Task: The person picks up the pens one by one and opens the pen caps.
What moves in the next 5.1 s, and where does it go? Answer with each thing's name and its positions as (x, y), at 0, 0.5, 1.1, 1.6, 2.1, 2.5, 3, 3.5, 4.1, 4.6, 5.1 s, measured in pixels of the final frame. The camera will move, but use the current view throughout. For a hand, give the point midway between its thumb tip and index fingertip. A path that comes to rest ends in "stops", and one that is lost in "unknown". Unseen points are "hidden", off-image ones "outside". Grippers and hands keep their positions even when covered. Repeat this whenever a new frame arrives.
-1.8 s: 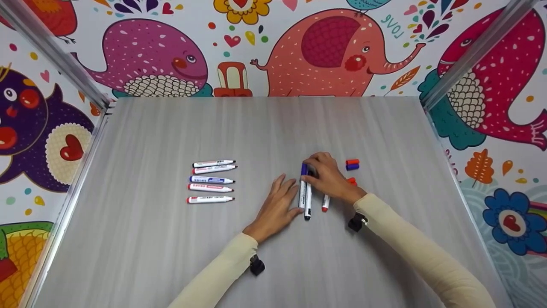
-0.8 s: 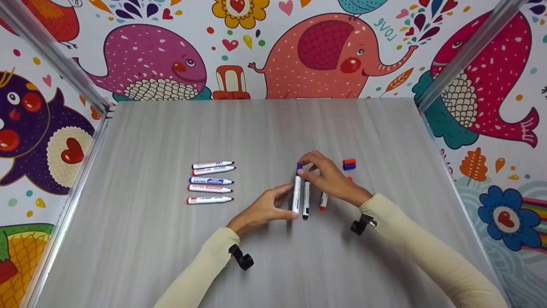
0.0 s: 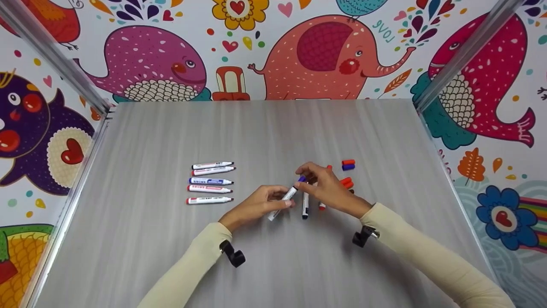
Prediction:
white marker with blue tip: (283, 204) (284, 198) (284, 198) (289, 200) (291, 199) (286, 196) (276, 197) (264, 201) (244, 205) (237, 205) (233, 206)
blue marker cap: (302, 180) (305, 189) (304, 198) (306, 195) (308, 192) (310, 190) (317, 189) (327, 191) (338, 193) (342, 193) (347, 193)
left hand: (293, 203) (291, 207) (292, 206) (294, 205) (292, 205) (291, 201) (280, 204) (267, 206) (248, 211) (240, 212) (236, 211)
right hand: (294, 184) (296, 196) (296, 206) (295, 206) (297, 207) (303, 197) (312, 197) (322, 197) (333, 199) (339, 200) (343, 199)

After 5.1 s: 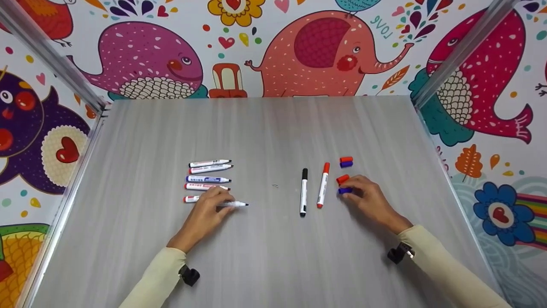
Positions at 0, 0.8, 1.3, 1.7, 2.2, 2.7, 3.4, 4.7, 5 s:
white marker with blue tip: (231, 204) (224, 207) (223, 205) (223, 201) (224, 199) (212, 198) stops
uncapped white marker with red end: (193, 198) (193, 198) (207, 189) stops
left hand: (234, 209) (225, 211) (224, 210) (223, 206) (226, 204) (243, 205) (266, 207) (293, 209) (297, 209)
right hand: (341, 196) (346, 199) (346, 196) (343, 196) (340, 195) (334, 193) (325, 189) (310, 179) (307, 176)

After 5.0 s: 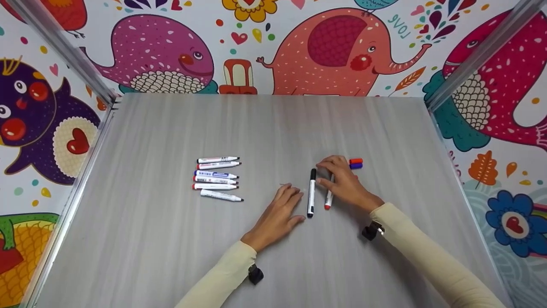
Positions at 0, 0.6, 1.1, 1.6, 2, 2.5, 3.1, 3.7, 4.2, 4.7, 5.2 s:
white marker with black end: (311, 197) (311, 197) (312, 197) (311, 198) (311, 199) (311, 206) (300, 203) (296, 202) stops
black marker cap: (313, 174) (313, 174) (312, 173) (312, 172) (312, 170) (312, 175) (316, 179) (319, 188) (316, 194) stops
left hand: (304, 209) (308, 209) (313, 212) (312, 211) (311, 209) (315, 217) (307, 207) (302, 209) stops
right hand: (316, 177) (313, 176) (311, 178) (310, 176) (310, 175) (308, 181) (307, 182) (308, 194) (307, 202) (305, 207) (304, 207)

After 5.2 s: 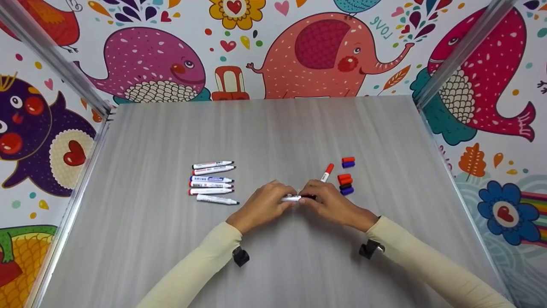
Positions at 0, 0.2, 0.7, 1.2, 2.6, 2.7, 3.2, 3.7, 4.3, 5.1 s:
white marker with black end: (290, 198) (291, 199) (293, 199) (291, 200) (283, 201) (279, 198) (265, 199) (248, 201) (231, 206) (219, 212)
black marker cap: (309, 197) (309, 197) hidden hidden (311, 203) (317, 198) (326, 194) (338, 191) (343, 198) (348, 199)
left hand: (297, 204) (297, 205) (297, 204) (294, 204) (285, 204) (281, 203) (268, 206) (251, 207) (233, 213) (221, 217)
right hand: (298, 206) (298, 206) (298, 206) (296, 207) (306, 209) (312, 205) (320, 201) (335, 197) (342, 205) (347, 205)

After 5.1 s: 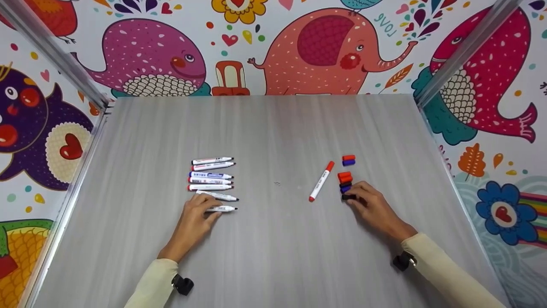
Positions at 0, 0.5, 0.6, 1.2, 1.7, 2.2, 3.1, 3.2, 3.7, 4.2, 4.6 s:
left hand: (221, 213) (220, 211) (219, 210) (220, 209) (221, 208) (222, 207) (239, 206) (242, 206) (253, 208) (264, 206) (274, 206)
right hand: (347, 203) (347, 200) (346, 200) (346, 200) (346, 200) (346, 199) (343, 193) (342, 192) (340, 191) (336, 189) (332, 185)

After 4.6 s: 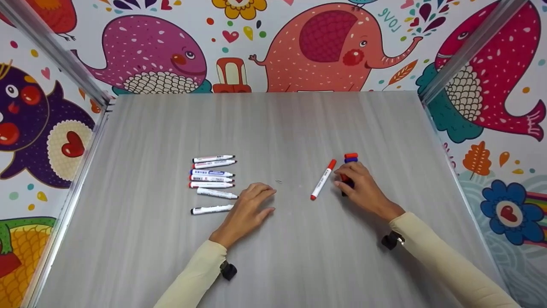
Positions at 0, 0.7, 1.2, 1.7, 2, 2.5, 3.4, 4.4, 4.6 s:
white marker with red cap: (323, 180) (323, 180) (323, 180) (323, 180) (323, 180) (323, 180) (324, 179) (320, 189) (318, 192)
left hand: (275, 204) (293, 203) (301, 200) (308, 200) (311, 200) (314, 199) (319, 196) (316, 203) (315, 205)
right hand: (334, 184) (331, 177) (331, 174) (332, 171) (332, 170) (332, 169) (331, 169) (324, 172) (321, 173)

